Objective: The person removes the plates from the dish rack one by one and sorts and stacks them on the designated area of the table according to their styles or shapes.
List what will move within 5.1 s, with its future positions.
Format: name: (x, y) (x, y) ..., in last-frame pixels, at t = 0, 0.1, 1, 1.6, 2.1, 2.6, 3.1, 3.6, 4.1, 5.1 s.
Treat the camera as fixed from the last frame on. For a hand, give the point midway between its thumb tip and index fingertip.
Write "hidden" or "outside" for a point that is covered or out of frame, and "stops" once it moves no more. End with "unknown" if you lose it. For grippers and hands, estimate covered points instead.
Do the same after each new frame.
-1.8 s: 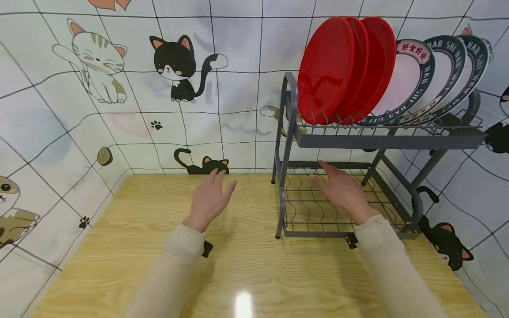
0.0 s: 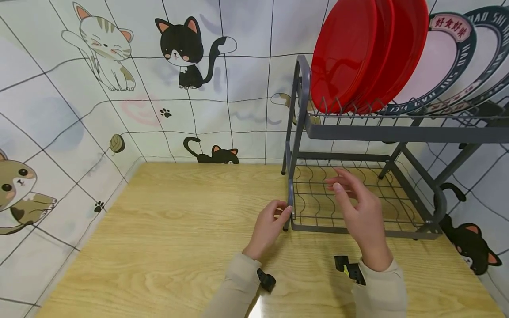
red plate: (344, 53) (344, 53) (344, 53) (344, 53) (344, 53) (344, 53) (343, 50) (343, 51) (347, 47) (385, 36)
right hand: (340, 178) (341, 178) (342, 178) (367, 136) (372, 75) (369, 51) (368, 52) (361, 71) (364, 68) (382, 70)

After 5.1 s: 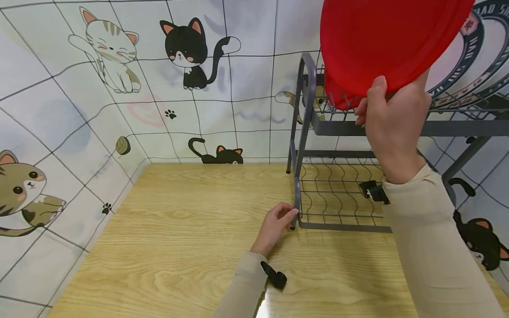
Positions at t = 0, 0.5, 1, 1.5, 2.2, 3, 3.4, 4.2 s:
red plate: (391, 31) (417, 47) (412, 79) (388, 119) (354, 134) (315, 152) (307, 159) (295, 177)
left hand: (299, 211) (299, 212) (299, 212) (299, 212) (298, 213) (280, 205) (253, 183) (249, 177)
right hand: (389, 65) (407, 97) (396, 144) (376, 176) (359, 183) (340, 191) (340, 191) (335, 190)

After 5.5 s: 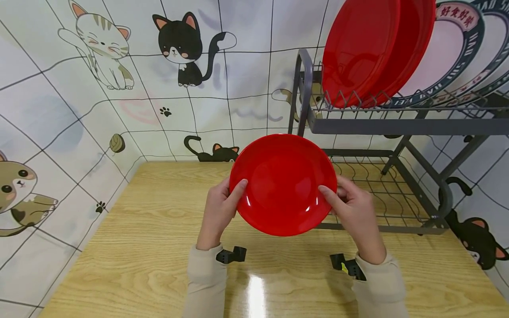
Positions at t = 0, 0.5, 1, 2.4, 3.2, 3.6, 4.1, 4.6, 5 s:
red plate: (283, 185) (280, 184) (274, 184) (260, 188) (250, 182) (244, 179) (244, 178) (244, 178) (247, 181)
left hand: (250, 183) (246, 180) (240, 179) (229, 178) (221, 179) (218, 180) (221, 183) (225, 186) (232, 190)
right hand: (326, 185) (322, 182) (319, 182) (304, 187) (311, 181) (327, 171) (342, 167) (368, 141) (391, 111)

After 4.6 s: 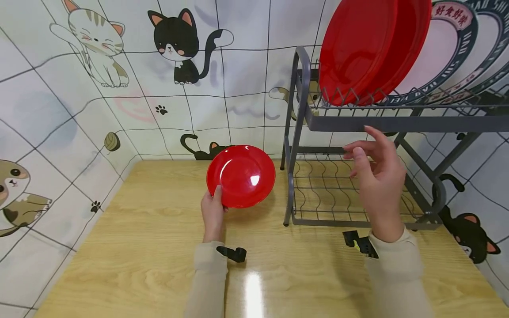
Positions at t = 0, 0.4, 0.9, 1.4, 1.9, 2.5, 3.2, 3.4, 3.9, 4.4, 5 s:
red plate: (241, 177) (244, 179) (246, 181) (249, 183) stops
red plate: (358, 46) (358, 46) (358, 46) (358, 46) (358, 44) (358, 43) (358, 39) (358, 39) (367, 36) (379, 37) (389, 37)
left hand: (223, 185) (230, 188) (237, 191) (240, 192) (240, 192) (242, 195) (237, 195) (234, 194) (233, 193) (232, 194) (234, 197)
right hand: (364, 139) (387, 109) (401, 59) (386, 48) (380, 52) (383, 65) (387, 60) (385, 59) (386, 60) (391, 61) (392, 66)

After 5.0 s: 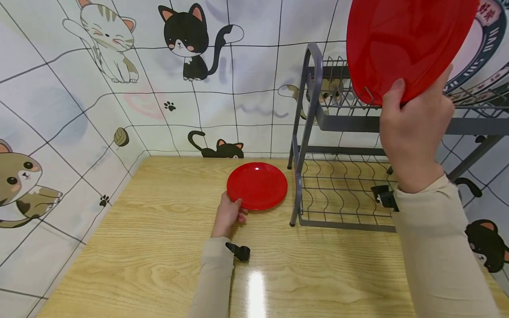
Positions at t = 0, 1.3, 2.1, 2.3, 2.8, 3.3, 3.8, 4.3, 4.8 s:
red plate: (410, 31) (431, 31) (426, 55) (421, 70) (401, 109) (395, 124) (372, 135) (339, 150) (322, 158)
left hand: (240, 196) (241, 186) (245, 173) (245, 172) (245, 170) (252, 172) (252, 172) stops
right hand: (412, 63) (418, 68) (423, 105) (413, 124) (387, 161) (383, 175) (373, 181) (359, 187) (350, 191)

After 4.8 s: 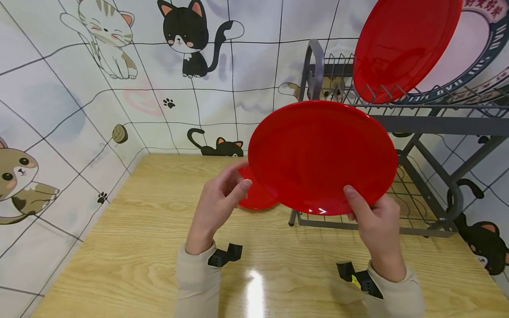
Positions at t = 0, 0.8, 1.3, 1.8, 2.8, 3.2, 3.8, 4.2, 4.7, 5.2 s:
red plate: (322, 157) (304, 168) (298, 171) (295, 173) (293, 175) (292, 176) (290, 176) (282, 172) (265, 159) (246, 146)
left hand: (253, 174) (258, 179) (258, 182) (257, 183) (255, 181) (254, 180) (253, 179) (246, 175) (232, 167) (221, 166)
right hand: (351, 191) (339, 191) (334, 190) (332, 192) (329, 193) (328, 194) (325, 198) (333, 195) (367, 176) (407, 155)

